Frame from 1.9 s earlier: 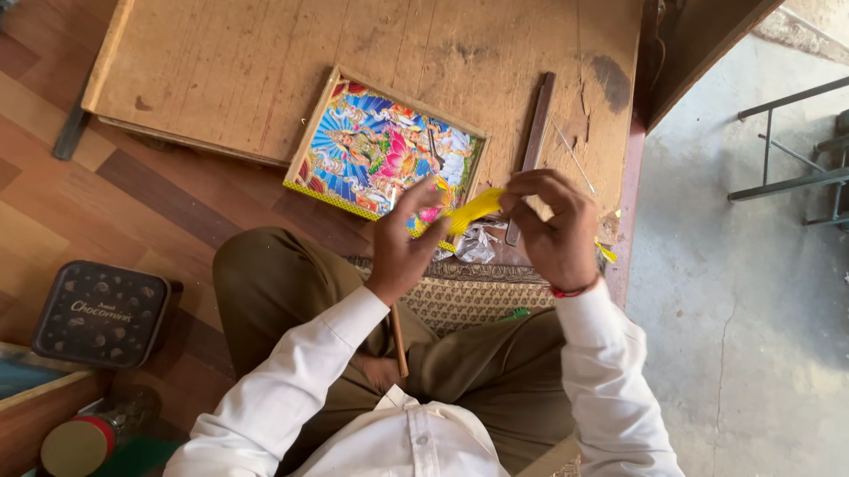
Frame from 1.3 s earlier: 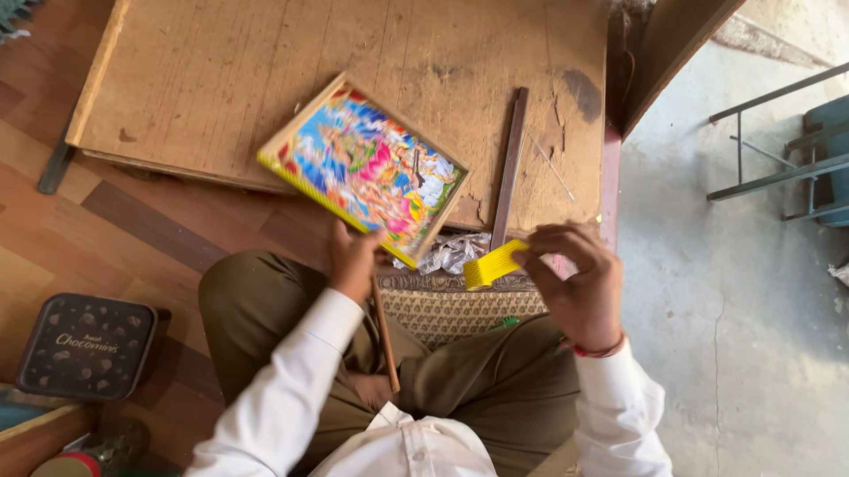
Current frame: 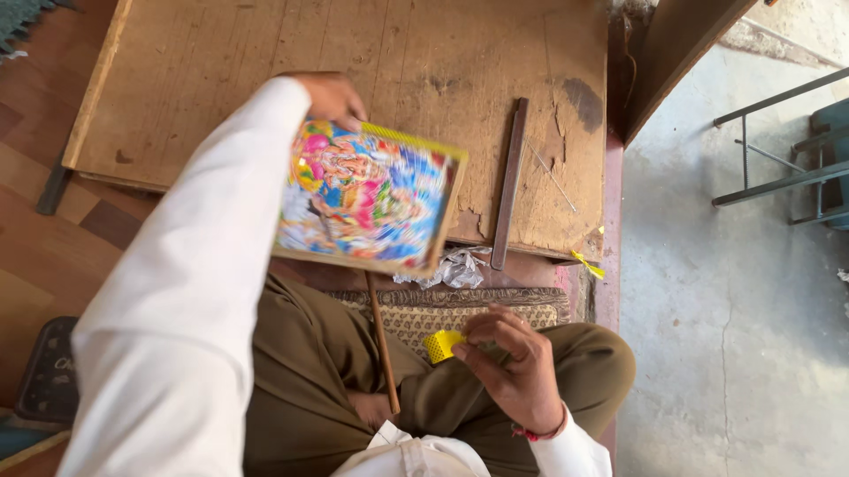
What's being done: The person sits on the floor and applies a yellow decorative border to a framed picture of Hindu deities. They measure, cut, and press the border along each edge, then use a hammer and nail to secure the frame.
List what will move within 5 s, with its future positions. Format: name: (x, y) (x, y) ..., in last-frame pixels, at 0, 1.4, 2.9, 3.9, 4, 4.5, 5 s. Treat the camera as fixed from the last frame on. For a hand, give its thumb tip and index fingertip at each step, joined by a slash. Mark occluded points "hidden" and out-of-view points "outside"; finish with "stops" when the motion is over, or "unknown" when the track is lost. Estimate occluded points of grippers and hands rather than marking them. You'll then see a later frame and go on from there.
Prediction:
framed picture of Hindu deities: (361, 196) (401, 162) stops
roll of yellow dotted border tape: (443, 346) (405, 334) (341, 259) (339, 247) stops
left hand: (362, 137)/(372, 125) (372, 274)/(359, 243) (363, 257)/(327, 267) (357, 239)/(350, 239) (357, 237)/(351, 237) (351, 236)/(344, 238) (352, 237)/(343, 239)
right hand: (458, 350)/(475, 342) (421, 334)/(430, 328) (478, 228)/(480, 228) (477, 219)/(477, 229) (476, 218)/(478, 228) (469, 217)/(473, 213) (469, 219)/(472, 216)

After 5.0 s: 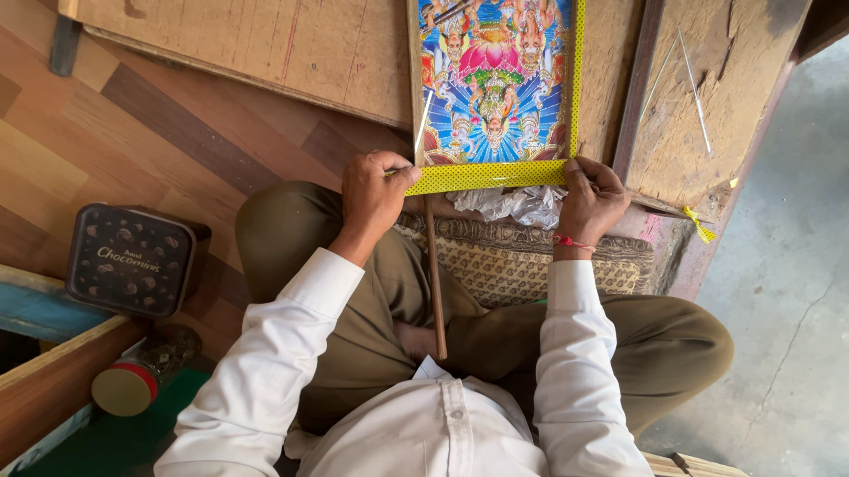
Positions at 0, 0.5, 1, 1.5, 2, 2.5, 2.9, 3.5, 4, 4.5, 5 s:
framed picture of Hindu deities: (495, 58) (495, 58) (495, 58) (495, 58) (484, 69) (476, 73) (514, 96) (583, 179) (575, 136) (585, 133) (574, 124)
roll of yellow dotted border tape: (398, 176) (395, 181) (394, 178) (394, 176) (392, 183) (393, 193) (444, 230) (829, 246) (778, 154) (801, 164) (789, 194)
left hand: (417, 168)/(406, 168) (419, 172)/(410, 171) (417, 169)/(407, 168) (415, 170)/(408, 171) (410, 179)/(404, 179) (408, 186)/(406, 187) (451, 228)/(437, 199) (678, 220)/(644, 134) (694, 220)/(751, 157) (744, 154)/(717, 163) (706, 127)/(685, 130)
right hand: (574, 161)/(578, 156) (576, 161)/(578, 158) (575, 161)/(577, 158) (578, 162)/(578, 160) (489, 161)/(558, 187) (423, 180)/(426, 170) (478, 214)/(485, 207) (813, 347)/(833, 298) (738, 223)/(755, 176) (769, 249)/(795, 194) (846, 195)/(834, 178)

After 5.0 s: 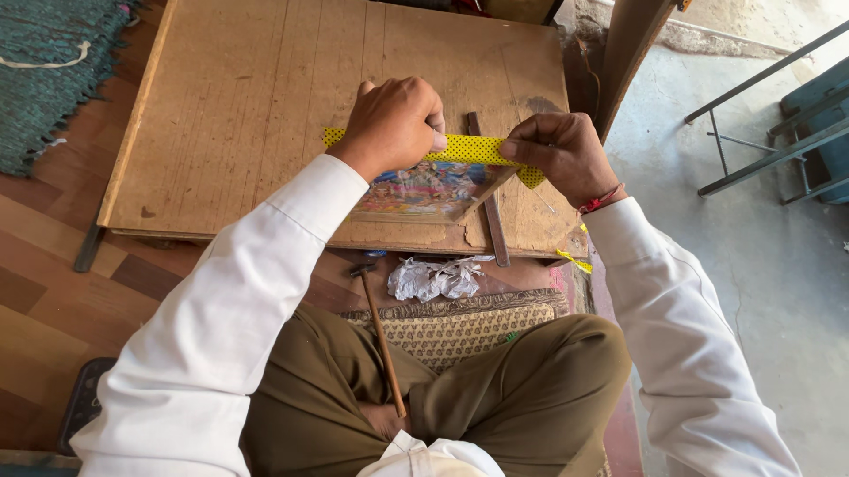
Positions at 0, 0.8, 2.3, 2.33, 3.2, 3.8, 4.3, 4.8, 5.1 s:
framed picture of Hindu deities: (427, 182) (412, 178) (392, 165) (393, 166) (416, 150) (421, 159) (417, 175) (410, 181) (404, 184)
roll of yellow dotted border tape: (531, 174) (531, 144) (531, 144) (531, 144) (526, 123) (530, 140) (527, 155) (523, 171) (524, 167)
thin clear glass strip: (547, 204) (547, 204) hidden hidden (521, 177) (504, 205) (480, 246) (462, 211) (449, 187)
left hand: (441, 144)/(429, 145) (437, 132)/(426, 129) (328, 106)/(338, 118) (328, 107)/(338, 117) (329, 83)/(332, 95) (335, 129)/(317, 113) (343, 143)/(330, 130) (332, 139)/(337, 148) (328, 147)/(336, 155)
right hand: (505, 151)/(505, 148) (442, 163)/(433, 140) (431, 136)/(423, 124) (437, 137)/(431, 125) (537, 183)/(541, 182) (515, 195)/(519, 175) (455, 210)/(456, 188) (446, 213)/(443, 190) (439, 196)/(436, 179)

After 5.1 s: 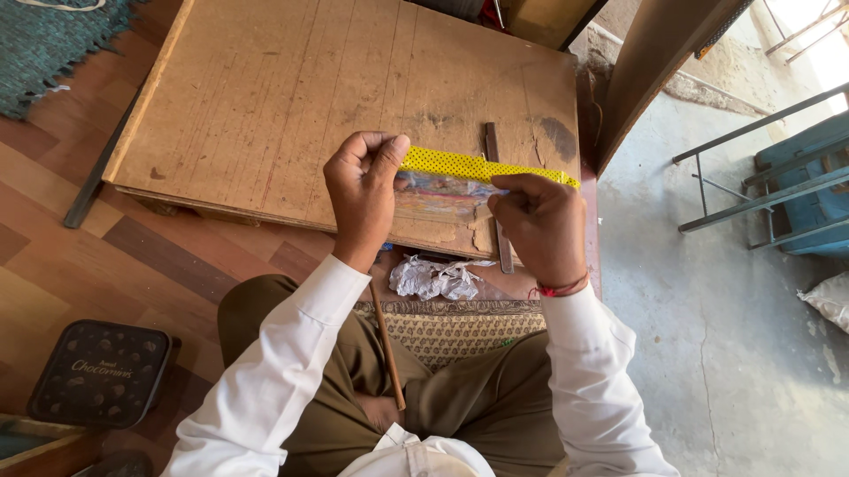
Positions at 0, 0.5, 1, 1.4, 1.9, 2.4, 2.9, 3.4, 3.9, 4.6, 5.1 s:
framed picture of Hindu deities: (458, 184) (451, 191) (432, 202) (433, 217) (459, 194) (474, 175) (474, 173) (479, 166) (463, 178) (465, 172) (471, 187)
roll of yellow dotted border tape: (570, 183) (561, 202) (549, 218) (557, 232) (584, 193) (592, 164) (585, 170) stops
thin clear glass strip: (493, 190) (478, 145) (470, 145) (527, 199) (563, 234) (571, 225) (583, 211) stops
left hand: (400, 137)/(403, 146) (398, 151)/(400, 159) (392, 178)/(393, 182) (389, 193)/(389, 196) (396, 140)/(386, 132) (409, 108)/(401, 130) (442, 155)/(439, 132) (465, 137)/(470, 116) (443, 150)/(444, 136) (429, 133)/(399, 97) (482, 159)/(485, 125)
right hand: (496, 199)/(495, 182) (470, 218)/(470, 211) (462, 217)/(464, 200) (471, 216)/(482, 183) (550, 222)/(560, 218) (548, 194)/(553, 179) (497, 153)/(510, 135) (489, 144)/(499, 122) (517, 159)/(518, 136) (533, 155)/(540, 135) (492, 201)/(504, 192)

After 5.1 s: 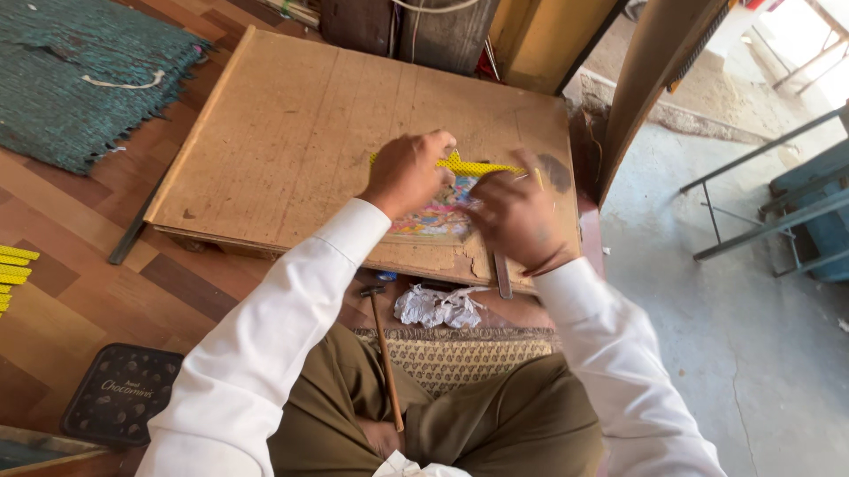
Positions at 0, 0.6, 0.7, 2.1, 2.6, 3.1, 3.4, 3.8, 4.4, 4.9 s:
framed picture of Hindu deities: (444, 201) (468, 194) (472, 195) (414, 206) (424, 211) (437, 203) (414, 194) (421, 229) (402, 230) (400, 231)
roll of yellow dotted border tape: (536, 179) (536, 179) (536, 179) (536, 179) (536, 179) (497, 195) (477, 209) (492, 283) (457, 290) (454, 297)
left hand: (453, 176)/(453, 147) (432, 169)/(450, 152) (432, 170)/(452, 154) (425, 163)/(425, 165) (428, 176)/(441, 160) (416, 173)/(416, 169) (344, 190)/(319, 174) (355, 272)/(348, 263) (359, 245)/(341, 219) (447, 326)/(453, 315)
right hand: (458, 210)/(469, 201) (403, 244)/(424, 225) (399, 244)/(420, 220) (435, 186)/(443, 160) (434, 186)/(439, 172) (493, 186)/(492, 168) (477, 186)/(477, 171) (500, 253)/(495, 259) (471, 273)/(460, 275) (464, 277)/(459, 278)

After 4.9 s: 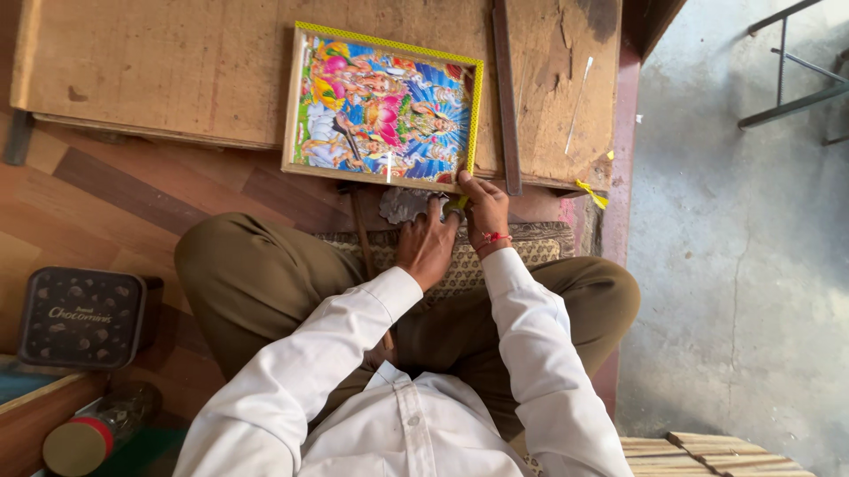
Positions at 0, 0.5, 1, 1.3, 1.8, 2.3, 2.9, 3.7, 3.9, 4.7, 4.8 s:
framed picture of Hindu deities: (383, 109) (386, 110) (383, 112) (383, 112) (383, 112) (383, 112) (383, 112) (383, 112) (383, 112) (412, 137) (416, 141)
roll of yellow dotted border tape: (452, 208) (265, 186) (260, 175) (259, 173) (261, 168) (261, 169) (261, 171) (254, 178) (249, 181) (316, 236) (336, 253)
left hand: (443, 234)/(450, 220) (286, 191)/(261, 182) (283, 180)/(272, 159) (288, 170)/(274, 153) (283, 165)/(276, 160) (283, 165)/(276, 161) (281, 166)/(276, 163) (274, 166)/(272, 164) (271, 166)/(273, 165) (327, 214)/(324, 215) (340, 225)/(341, 225)
right hand: (465, 172)/(459, 172) (465, 173)/(460, 175) (468, 199)/(474, 183) (460, 193)/(466, 186) (460, 187)/(465, 183) (460, 187)/(464, 183) (464, 187)/(471, 177) (360, 203)/(357, 157) (294, 190)/(274, 149) (390, 179)/(399, 175) (405, 179)/(416, 174)

